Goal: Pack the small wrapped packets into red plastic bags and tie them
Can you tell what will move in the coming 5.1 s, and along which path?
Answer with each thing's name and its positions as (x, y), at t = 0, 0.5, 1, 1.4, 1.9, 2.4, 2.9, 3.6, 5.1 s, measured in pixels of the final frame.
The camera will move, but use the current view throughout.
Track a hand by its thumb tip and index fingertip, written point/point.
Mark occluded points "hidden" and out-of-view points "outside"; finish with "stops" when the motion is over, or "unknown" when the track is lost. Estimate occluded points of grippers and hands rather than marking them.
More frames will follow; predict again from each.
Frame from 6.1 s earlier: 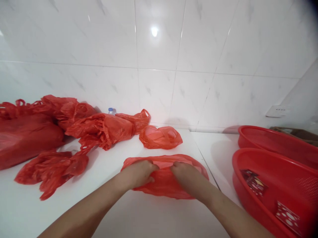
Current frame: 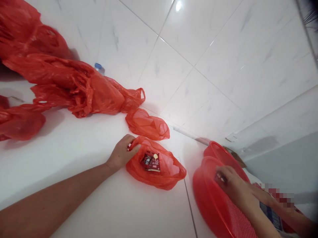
red plastic bag: (155, 164) (152, 167) (151, 165) (153, 165) (165, 156) (164, 174) (158, 175) (167, 185) (159, 149)
bunch of dark red wrapped packets: (152, 162) (152, 162) (152, 162) (153, 160) (161, 166) (168, 174) hidden hidden hidden
red packet with white dots: (220, 177) (152, 155) (141, 151) (142, 148) (148, 157) (157, 173) hidden hidden hidden
left hand: (139, 145)/(137, 145) (138, 144)/(136, 145) (137, 144)/(136, 145) (136, 137)/(135, 138) (156, 109)/(153, 107) (161, 158)/(161, 141) (177, 171)/(172, 175) (181, 170)/(189, 165) (150, 136)/(151, 135)
right hand: (217, 179)/(216, 181) (152, 159)/(147, 152) (172, 158)/(173, 151) (175, 174)/(179, 169) (201, 162)/(197, 162) (196, 166)/(190, 169) (186, 170)/(179, 177) (166, 175)/(176, 154) (188, 144)/(182, 141)

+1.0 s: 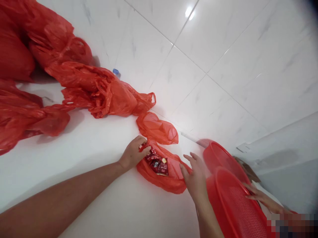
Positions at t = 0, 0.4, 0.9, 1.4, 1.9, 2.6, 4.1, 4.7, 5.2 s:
red plastic bag: (161, 169) (162, 169) (178, 162) (177, 180) (171, 180) (181, 192) (171, 154) (159, 151) (157, 163)
bunch of dark red wrapped packets: (160, 165) (163, 164) (173, 171) (180, 180) hidden hidden hidden hidden hidden
red packet with white dots: (152, 154) (153, 151) (160, 161) (170, 178) hidden hidden hidden hidden hidden
left hand: (149, 146)/(147, 147) (148, 140)/(147, 141) (174, 116)/(170, 113) (176, 163)/(176, 147) (190, 178)/(184, 182) (196, 178)/(204, 174) (163, 140)/(163, 139) (152, 136)/(152, 132) (157, 145)/(159, 141)
right hand: (182, 164)/(183, 156) (184, 181)/(188, 176) (213, 171)/(208, 171) (208, 175)/(202, 177) (199, 178)/(191, 184) (179, 181)/(189, 161) (200, 152)/(194, 148) (177, 142)/(168, 140) (164, 146)/(163, 145)

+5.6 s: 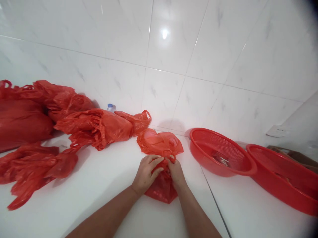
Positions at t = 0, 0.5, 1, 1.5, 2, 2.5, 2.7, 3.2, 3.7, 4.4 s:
red plastic bag: (162, 182) (161, 181) (161, 182) (161, 185) (164, 186) (165, 185) (165, 184) (170, 179) (171, 183) (163, 184)
left hand: (162, 169)/(163, 160) (156, 160)/(155, 165) (159, 164)/(158, 168) (162, 169)/(162, 172) (164, 176)/(163, 179) (157, 175)/(159, 176) (159, 171)/(158, 174) (151, 188)/(149, 192) (171, 200)/(164, 163) (161, 184)/(159, 183)
right hand: (165, 158)/(167, 162) (165, 165)/(164, 160) (168, 163)/(164, 161) (170, 163)/(167, 158) (170, 164)/(167, 157) (176, 160)/(176, 156) (181, 159)/(182, 156) (189, 159)/(190, 159) (172, 166)/(168, 163) (162, 173)/(163, 180)

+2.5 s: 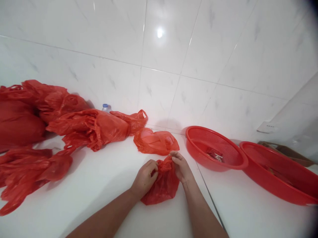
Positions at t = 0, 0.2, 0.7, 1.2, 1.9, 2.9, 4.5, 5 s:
red plastic bag: (162, 182) (162, 182) (166, 176) (168, 180) (160, 182) (45, 157) (21, 159) (21, 159)
red plastic bag: (156, 142) (156, 142) (156, 142) (156, 142) (156, 142) (156, 142) (160, 158) (157, 165)
left hand: (154, 173)/(156, 174) (155, 169)/(155, 172) (148, 186)/(146, 190) (168, 197)/(160, 161) (158, 181)/(156, 181) (31, 162)/(37, 159) (140, 161)/(136, 167) (135, 157)/(132, 162)
right hand: (172, 158)/(172, 153) (177, 156)/(178, 153) (185, 156)/(186, 157) (168, 164)/(164, 161) (158, 171)/(160, 178) (160, 168)/(159, 167) (175, 156)/(174, 160) (170, 168)/(169, 167)

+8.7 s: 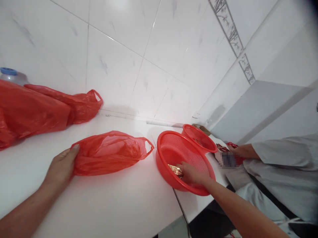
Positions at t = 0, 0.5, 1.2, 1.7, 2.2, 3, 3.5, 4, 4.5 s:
red plastic bag: hidden (116, 156) (113, 159) (114, 155) (116, 153) (118, 142) (109, 162) (112, 162) (118, 149)
bunch of gold and red wrapped packets: (175, 169) (177, 169) (124, 150) (111, 154) (111, 154) (121, 157) (115, 179) (114, 178) (121, 161)
red plastic colander basket: (185, 162) (185, 162) (185, 162) (185, 162) (191, 165) (190, 120) stops

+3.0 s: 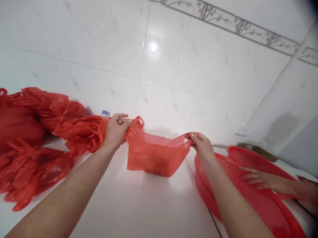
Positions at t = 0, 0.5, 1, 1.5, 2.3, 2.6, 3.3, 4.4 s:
red plastic bag: (157, 154) (149, 170) (151, 172) (155, 161) (157, 165) (158, 165) (158, 167) (159, 171)
bunch of gold and red wrapped packets: (159, 166) (154, 185) (153, 187) (158, 172) (158, 174) (158, 174) (157, 177) (159, 180)
left hand: (133, 120)/(128, 117) (123, 156)/(117, 141) (146, 160)/(135, 154) (142, 148)/(142, 147) (152, 149)/(157, 152) (153, 155)/(153, 152) (153, 157)/(154, 155) (156, 157)/(158, 156)
right hand: (192, 134)/(188, 136) (178, 169)/(186, 150) (162, 159)/(162, 152) (178, 149)/(176, 152) (162, 155)/(162, 152) (174, 150)/(161, 152) (171, 148)/(168, 158) (162, 152)/(161, 155)

